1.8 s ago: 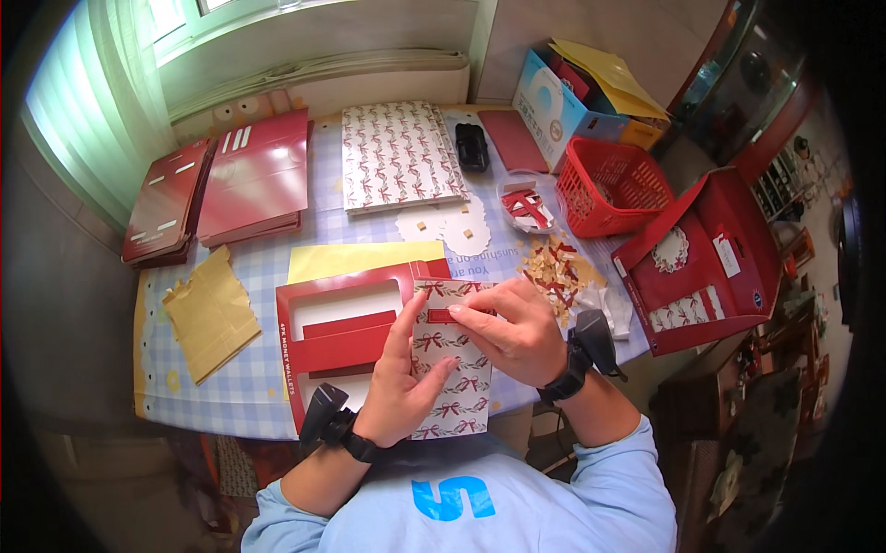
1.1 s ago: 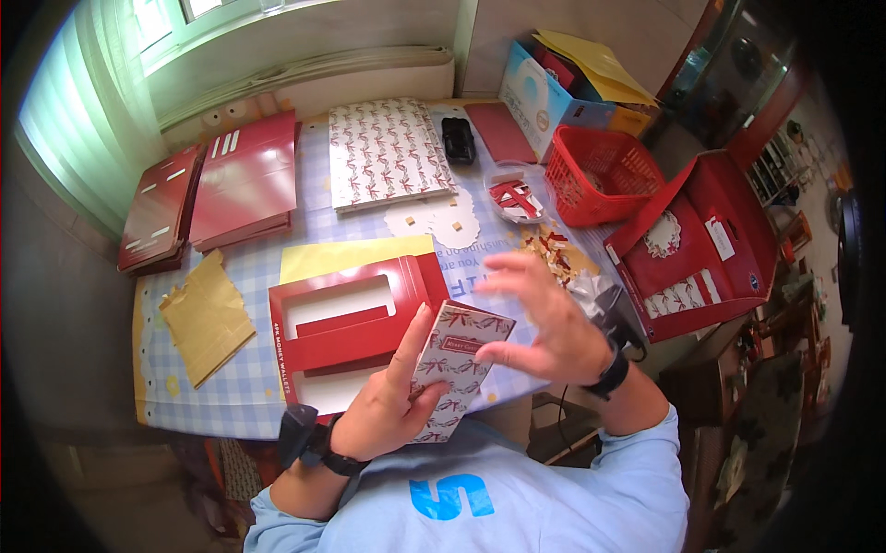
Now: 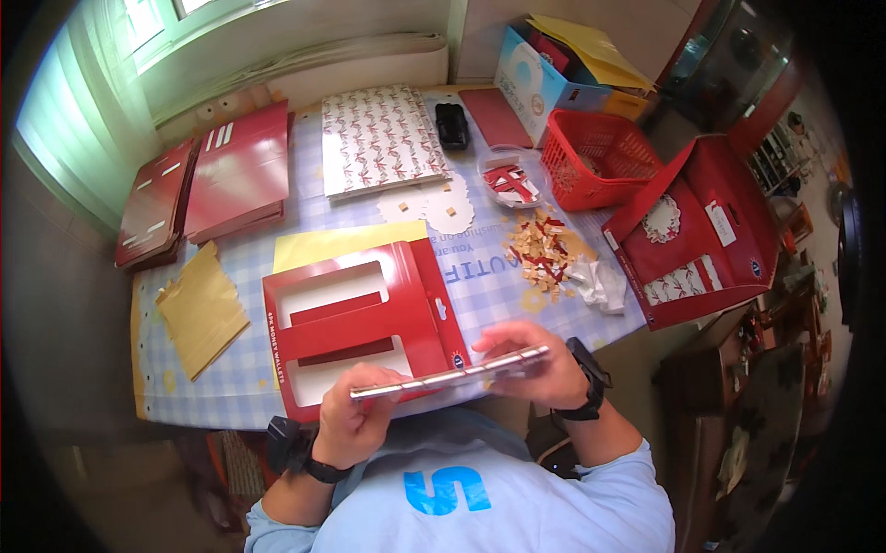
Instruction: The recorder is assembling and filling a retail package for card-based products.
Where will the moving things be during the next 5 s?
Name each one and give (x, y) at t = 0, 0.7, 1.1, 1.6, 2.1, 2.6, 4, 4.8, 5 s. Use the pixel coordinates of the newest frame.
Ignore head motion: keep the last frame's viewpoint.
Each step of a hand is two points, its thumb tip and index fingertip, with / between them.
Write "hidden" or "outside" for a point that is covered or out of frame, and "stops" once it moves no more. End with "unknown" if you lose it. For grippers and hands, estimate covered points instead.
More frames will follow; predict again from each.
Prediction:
white bow-patterned card bundle: (450, 375) (539, 323) (495, 382) (440, 401) (399, 396) (370, 399) (376, 400) (386, 410) (387, 411)
small red label: hidden (579, 358) (539, 378) (509, 393) hidden hidden (420, 382) stops
red money-wallet package with two windows: (360, 332) (366, 328) (394, 347) (399, 362) (372, 337) (368, 335) (369, 356) (379, 365) (380, 367)
left hand: (395, 390)/(387, 380) (337, 354)/(352, 317) (350, 357)/(377, 325) (365, 386)/(387, 334) (297, 384)/(263, 313) (290, 368)/(254, 326) (326, 392)/(298, 338) (339, 399)/(356, 354) (339, 401)/(355, 355)
right hand: (498, 375)/(494, 342) (568, 352)/(568, 331) (527, 382)/(511, 360) (515, 390)/(492, 372) (495, 386)/(474, 373) (492, 398)/(453, 386) (448, 373)/(408, 335) (419, 397)/(381, 341) (416, 397)/(384, 341)

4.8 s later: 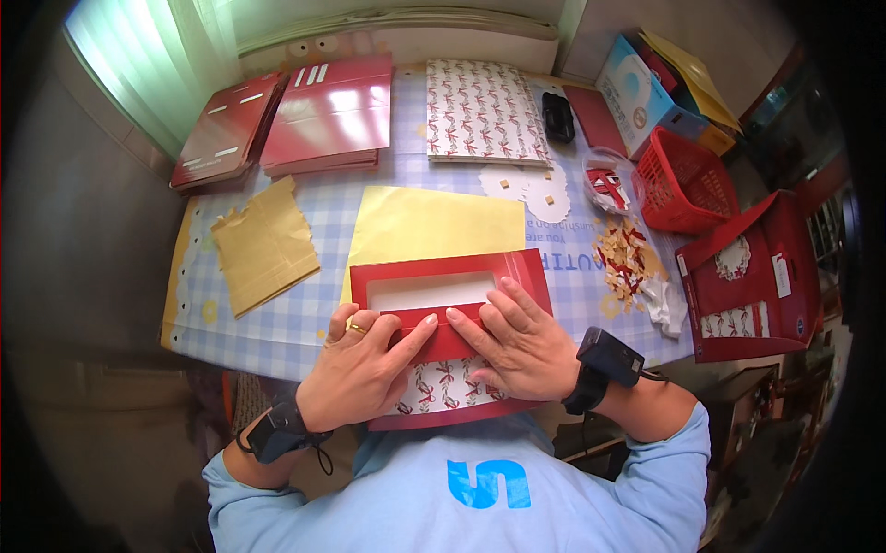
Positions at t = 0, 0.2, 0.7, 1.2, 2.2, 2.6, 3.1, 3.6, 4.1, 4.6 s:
white bow-patterned card bundle: (446, 386) (449, 389) (462, 379) hidden hidden hidden hidden hidden (437, 453) (458, 368)
small red label: (496, 369) (498, 369) (501, 370) hidden hidden hidden hidden hidden (523, 398) (513, 348)
red money-wallet package with two windows: (446, 339) (450, 343) (471, 335) (387, 488) (315, 411) (311, 421) (318, 431) (312, 388) (442, 340) (460, 318)
left hand: (399, 366)/(432, 323) (398, 369)/(429, 324) (383, 359)/(348, 314) (289, 328)/(304, 315) (275, 290)/(284, 278) (273, 297)/(278, 286) (262, 303)/(269, 294) (254, 314)/(280, 285) (358, 330)/(345, 292) (403, 329)/(356, 277)
right hand: (478, 378)/(457, 314) (479, 378)/(463, 315) (524, 347)/(522, 333) (477, 473)/(468, 490) (428, 435)/(437, 422) (388, 420)/(365, 397) (367, 418)/(322, 388) (422, 476)/(367, 399) (527, 324)/(538, 258) (524, 310)/(551, 237)

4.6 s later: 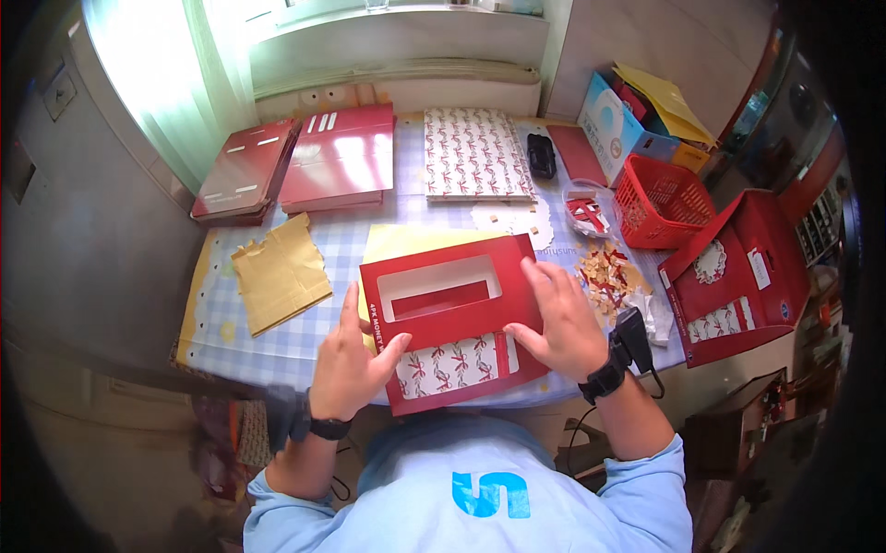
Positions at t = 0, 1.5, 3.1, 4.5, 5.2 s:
red folding money-wallet card: (341, 156) (341, 156) (398, 144) (444, 312) (425, 343)
left hand: (405, 347)/(363, 302) (428, 362)/(445, 323) (311, 246)/(326, 196) (403, 282)/(424, 250) (385, 351)/(401, 257)
right hand: (514, 327)/(535, 260) (469, 356)/(457, 304) (547, 93)/(532, 99) (495, 348)/(485, 310) (485, 372)/(467, 330)

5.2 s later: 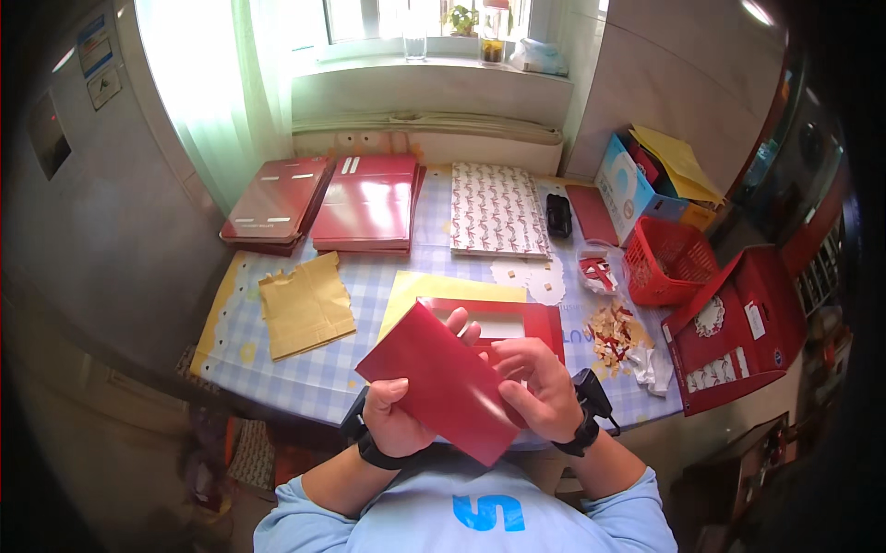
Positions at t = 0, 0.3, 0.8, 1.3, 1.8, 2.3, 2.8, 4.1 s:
red folding money-wallet card: (443, 383) (472, 373) (490, 388) (488, 319) (497, 294) (450, 289) (312, 223) (285, 234)
left hand: (412, 386)/(430, 305) (401, 341)/(385, 278) (508, 346)/(466, 355) (442, 261)/(425, 299) (478, 302)/(454, 272) (429, 343)/(464, 286) (313, 264)/(294, 219) (297, 264)/(284, 233)
right hand: (496, 412)/(483, 374) (512, 379)/(508, 382) (510, 379)/(498, 369) (552, 353)/(510, 310) (498, 310)/(491, 331) (458, 244)/(466, 294) (396, 239)/(405, 208) (413, 225)/(408, 223)

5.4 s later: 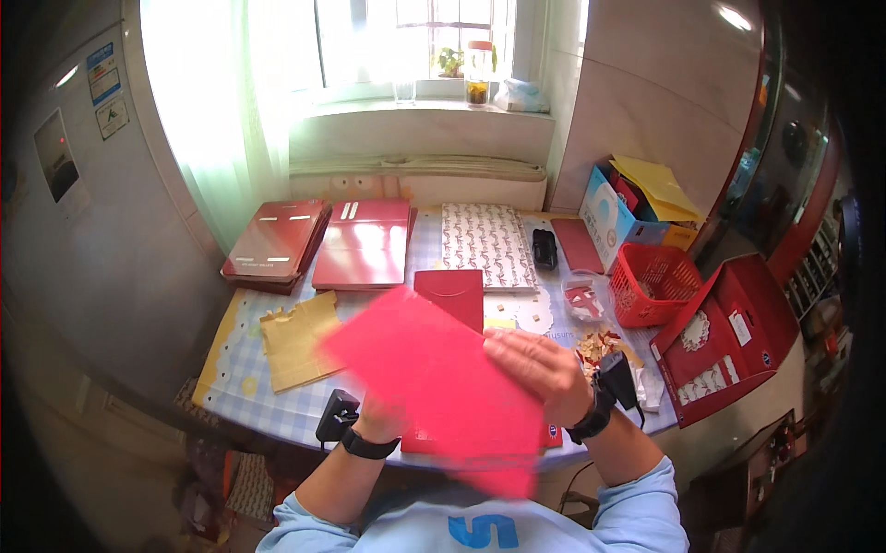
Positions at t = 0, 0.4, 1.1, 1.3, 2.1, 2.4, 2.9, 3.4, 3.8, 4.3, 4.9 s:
red folding money-wallet card: (450, 301) (472, 313) (444, 287) (471, 313) (461, 311) (483, 364) (508, 305) (508, 308) (508, 312) (513, 253) (518, 239)
red folding money-wallet card: (436, 387) (424, 400) (501, 341) (478, 384) (475, 389) (520, 410) (511, 367) (508, 362) (508, 360) (511, 321) (513, 311)
left hand: (417, 363)/(423, 339) (390, 364)/(425, 348) (453, 375)/(461, 344) (444, 369)/(458, 346) (442, 388)/(452, 360) (461, 399)/(476, 373) (471, 395)/(447, 335) (476, 325)/(473, 343) (479, 312)/(474, 333) (470, 302)/(472, 327) (476, 329)/(475, 348)
right hand: (506, 380)/(492, 349) (498, 422)/(480, 389) (534, 376)/(531, 349) (517, 400)/(508, 377) (507, 407)/(510, 381) (555, 398)/(555, 391) (511, 348)/(539, 302) (520, 333)/(523, 328) (527, 323)/(521, 332) (526, 332)/(524, 341) (528, 331)/(522, 330)

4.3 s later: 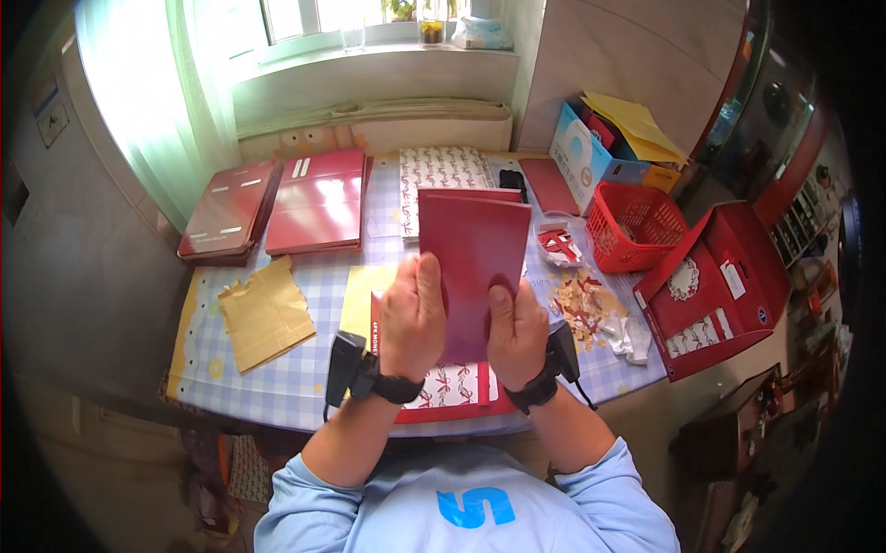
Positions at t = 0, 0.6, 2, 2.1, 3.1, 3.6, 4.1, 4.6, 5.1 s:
red folding money-wallet card: (471, 195) (476, 179) (488, 310) (488, 308) (516, 302) (489, 295) (362, 248) (376, 253) (384, 256)
red folding money-wallet card: (469, 276) (473, 264) (467, 310) (464, 308) (458, 301) (458, 296) (344, 249) (357, 257) (363, 261)
left hand: (424, 255)/(431, 283) (435, 285)/(437, 306) (506, 343)/(457, 272) (504, 343)/(460, 271) (500, 352)/(490, 283) (493, 357)/(463, 273) (361, 261)/(368, 252) (387, 273)/(368, 237) (396, 277)/(371, 237)
right hand: (493, 286)/(493, 295) (496, 284)/(489, 282) (493, 299)/(479, 280) (494, 297)/(480, 280) (537, 286)/(527, 266) (499, 307)/(492, 281) (550, 186)/(560, 187) (544, 210)/(561, 203) (553, 203)/(554, 196)

